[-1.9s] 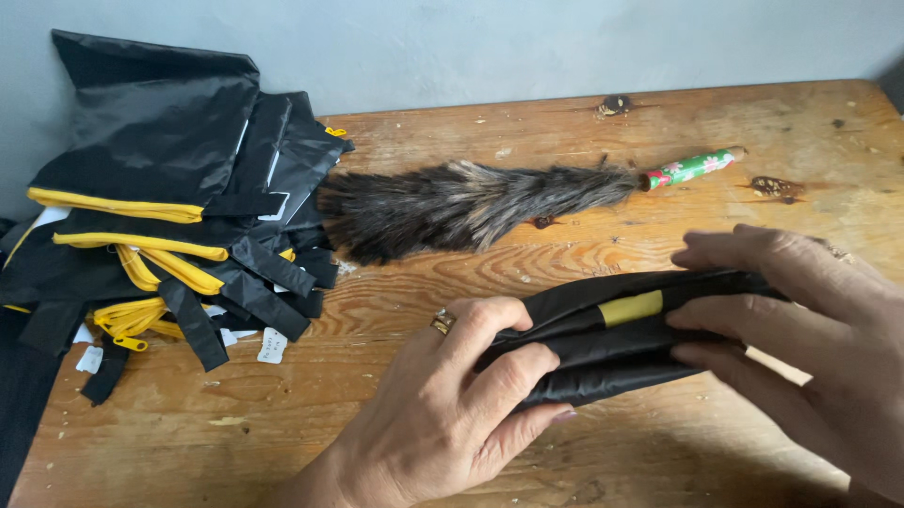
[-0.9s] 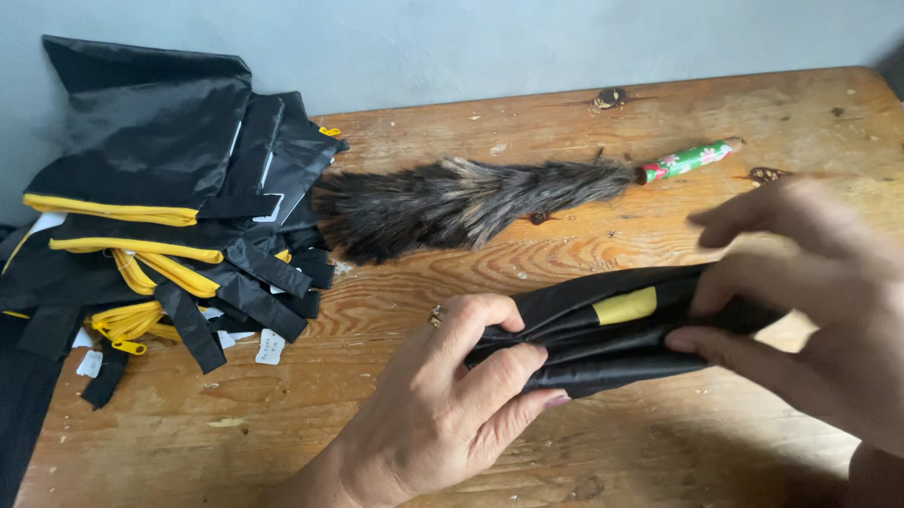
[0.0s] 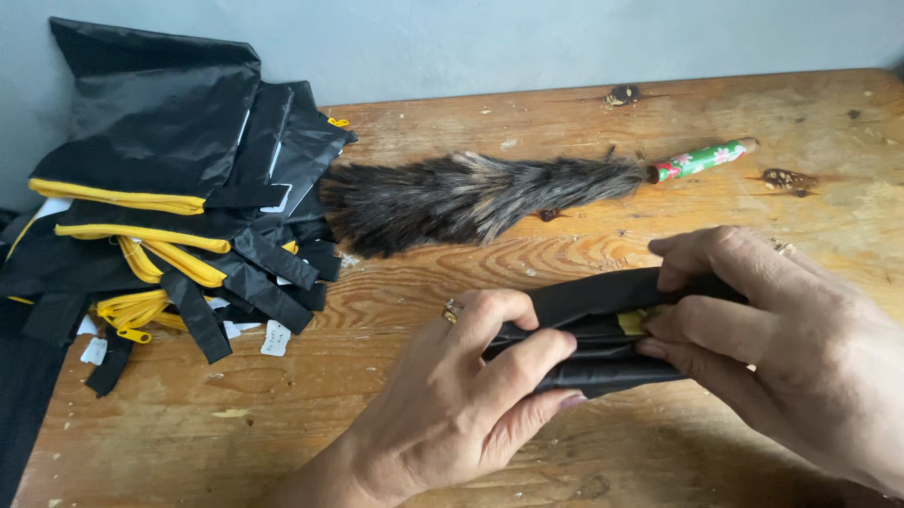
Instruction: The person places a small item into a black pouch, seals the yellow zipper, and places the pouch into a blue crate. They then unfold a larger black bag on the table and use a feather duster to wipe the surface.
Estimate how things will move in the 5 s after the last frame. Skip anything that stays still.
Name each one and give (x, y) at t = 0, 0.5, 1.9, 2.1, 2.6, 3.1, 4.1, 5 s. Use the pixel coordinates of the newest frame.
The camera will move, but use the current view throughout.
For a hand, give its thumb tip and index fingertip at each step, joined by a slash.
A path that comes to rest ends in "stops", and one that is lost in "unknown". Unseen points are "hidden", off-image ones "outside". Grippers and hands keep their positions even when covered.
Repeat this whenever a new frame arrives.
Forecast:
folded black fabric bundle: (607, 336) (593, 324) (544, 374) (547, 383) (549, 375) (560, 369) (549, 397) (547, 372)
left hand: (572, 399)/(567, 342) (546, 359)/(538, 311) (496, 264)/(477, 277) (533, 296)/(511, 274) (607, 469)/(570, 306) (603, 468)/(551, 299) (583, 496)/(546, 306) (270, 196)/(268, 177)
right hand: (658, 338)/(663, 335) (617, 355)/(634, 290) (525, 430)/(505, 324) (539, 417)/(524, 309) (542, 463)/(527, 331) (599, 382)/(620, 292) (549, 375)/(544, 285) (557, 370)/(558, 279)

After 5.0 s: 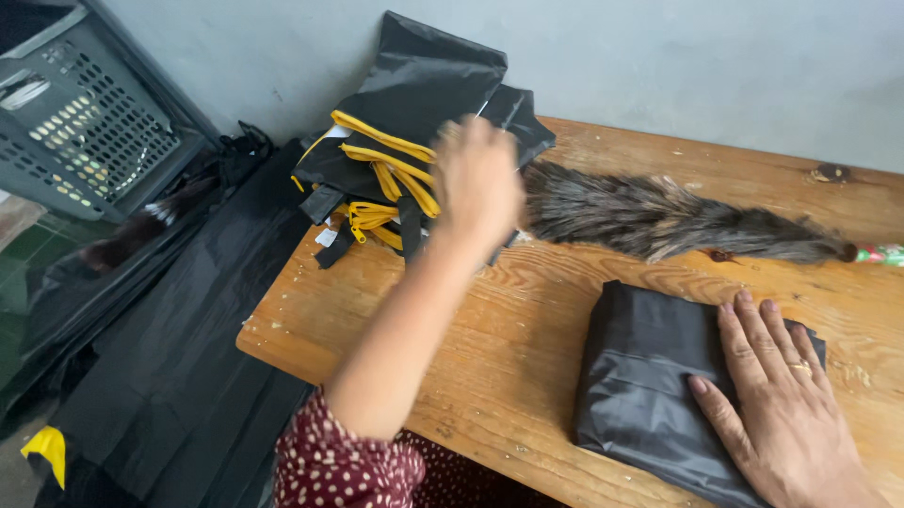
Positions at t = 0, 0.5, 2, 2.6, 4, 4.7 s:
folded black fabric bundle: (685, 388) (689, 385) (764, 470) (828, 480) outside outside
black VISION pouch with yellow zipper: (421, 87) (424, 84) (621, 256) (623, 285) (669, 328) (692, 317)
left hand: (496, 165)/(499, 152) (443, 144)/(444, 147) (556, 311)/(543, 270) (661, 402)/(651, 358) (669, 412)/(680, 414) (618, 420)/(626, 409)
right hand: (697, 390)/(725, 309) (703, 388)/(726, 307) (758, 460)/(774, 355) (833, 474)/(850, 386) (733, 459)/(717, 399) (745, 412)/(721, 357)

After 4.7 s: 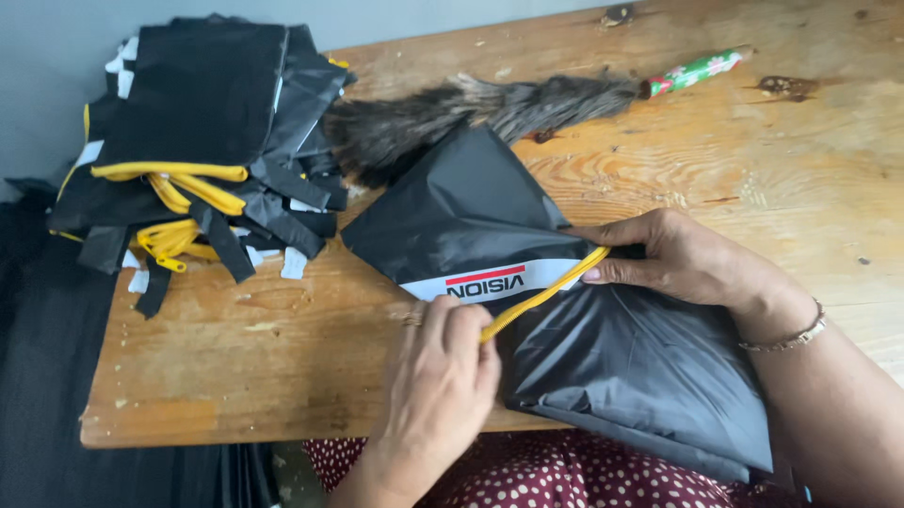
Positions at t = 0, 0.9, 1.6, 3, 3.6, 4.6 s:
folded black fabric bundle: (629, 360) (616, 334) (640, 310) (656, 307) (613, 314) (540, 199)
black VISION pouch with yellow zipper: (469, 229) (460, 221) (466, 219) (466, 247) (452, 228) outside
left hand: (484, 341)/(483, 330) (495, 349)/(480, 346) (490, 337)/(474, 336) (541, 360)/(525, 382) (528, 348)/(424, 288) (498, 190)/(486, 92)
right hand: (591, 280)/(565, 237) (591, 249)/(582, 248) (572, 379)/(548, 269) (568, 353)/(551, 303) (596, 233)/(625, 171) (671, 209)/(647, 56)

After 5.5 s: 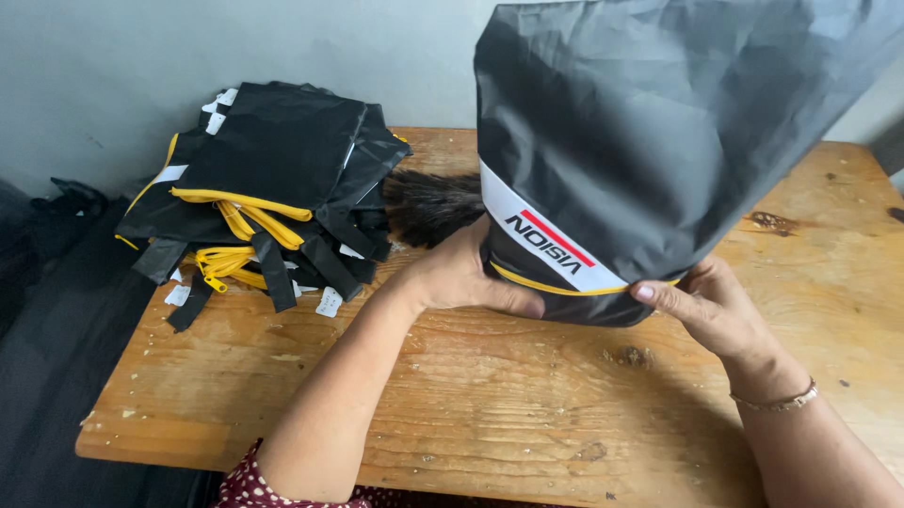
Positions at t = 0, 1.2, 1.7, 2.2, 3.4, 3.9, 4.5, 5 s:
folded black fabric bundle: (579, 303) (593, 281) (598, 294) (610, 296) (594, 297) (599, 312) (613, 309) (632, 337)
black VISION pouch with yellow zipper: (636, 141) (596, 116) (590, 135) (616, 143) (583, 170) (565, 203) (633, 192) (619, 227)
left hand: (538, 310)/(548, 228) (560, 236)/(551, 208) (537, 242)/(526, 234) (584, 272)/(548, 223) (561, 256)/(516, 230) (615, 348)/(607, 257) (646, 392)/(624, 283) (607, 333)/(527, 250)
right hand: (637, 291)/(623, 264) (657, 247)/(661, 242) (655, 255)/(667, 217) (667, 254)/(694, 248) (631, 283)/(673, 251) (648, 272)/(637, 253) (652, 315)/(635, 267) (665, 292)/(685, 236)

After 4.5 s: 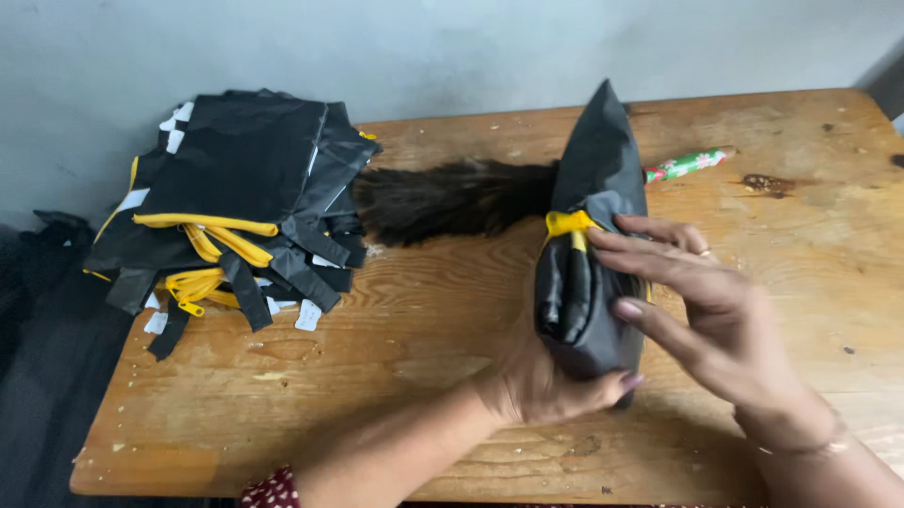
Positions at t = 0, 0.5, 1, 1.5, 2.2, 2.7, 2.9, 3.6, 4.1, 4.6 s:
folded black fabric bundle: (586, 303) (618, 323) (562, 309) (560, 312) (555, 320) (560, 312) (561, 313) (558, 326) (541, 329) (694, 286)
black VISION pouch with yellow zipper: (596, 176) (596, 209) (554, 194) (551, 195) (542, 206) (545, 198) (543, 206) (534, 227) (528, 227) (536, 242)
left hand: (627, 388)/(598, 273) (585, 326)/(501, 244) (546, 357)/(511, 247) (531, 377)/(491, 290) (509, 389)/(484, 277) (511, 331)/(494, 288) (513, 330)/(487, 295) (508, 372)/(484, 305) (485, 301)/(484, 306) (541, 320)/(513, 249)
right hand: (625, 307)/(604, 258) (647, 274)/(666, 212) (592, 361)/(593, 245) (592, 378)/(615, 252) (605, 386)/(615, 261) (609, 360)/(595, 255) (614, 351)/(608, 267) (596, 384)/(610, 261) (583, 340)/(550, 274) (669, 350)/(671, 283)

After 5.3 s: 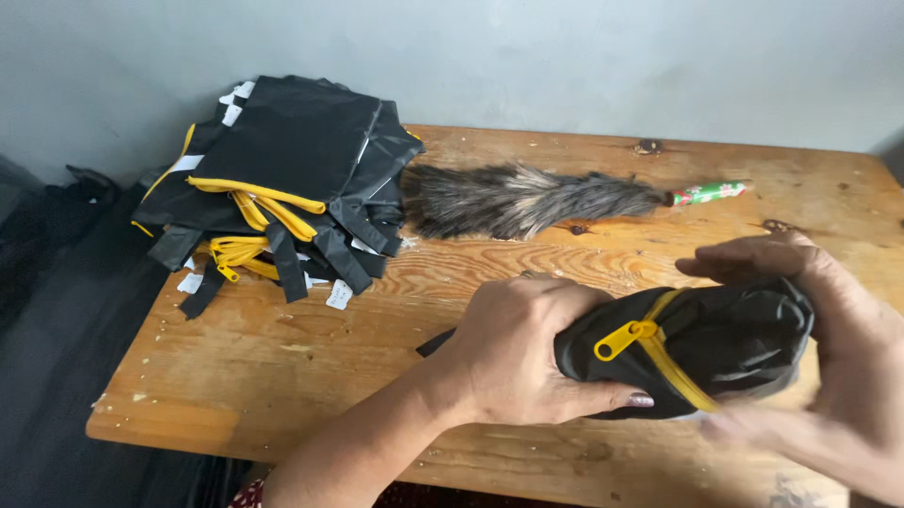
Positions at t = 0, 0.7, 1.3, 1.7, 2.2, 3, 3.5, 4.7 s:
folded black fabric bundle: (727, 336) (713, 361) (661, 338) (660, 305) (656, 316) (649, 331) (633, 332) hidden
black VISION pouch with yellow zipper: (614, 360) (647, 393) (615, 386) (606, 359) (634, 372) (634, 361) (592, 281) (540, 292)
left hand: (639, 401)/(611, 323) (695, 422)/(657, 336) (596, 361)/(561, 385) (566, 317)/(553, 352) (611, 333)/(576, 382) (590, 306)/(575, 360) (529, 333)/(495, 366) (600, 390)/(599, 320)
right hand: (721, 421)/(707, 261) (633, 364)/(659, 336) (592, 349)/(616, 343) (642, 343)/(618, 289) (613, 341)/(610, 339) (626, 337)/(612, 317) (637, 373)/(643, 276) (641, 370)/(648, 374)

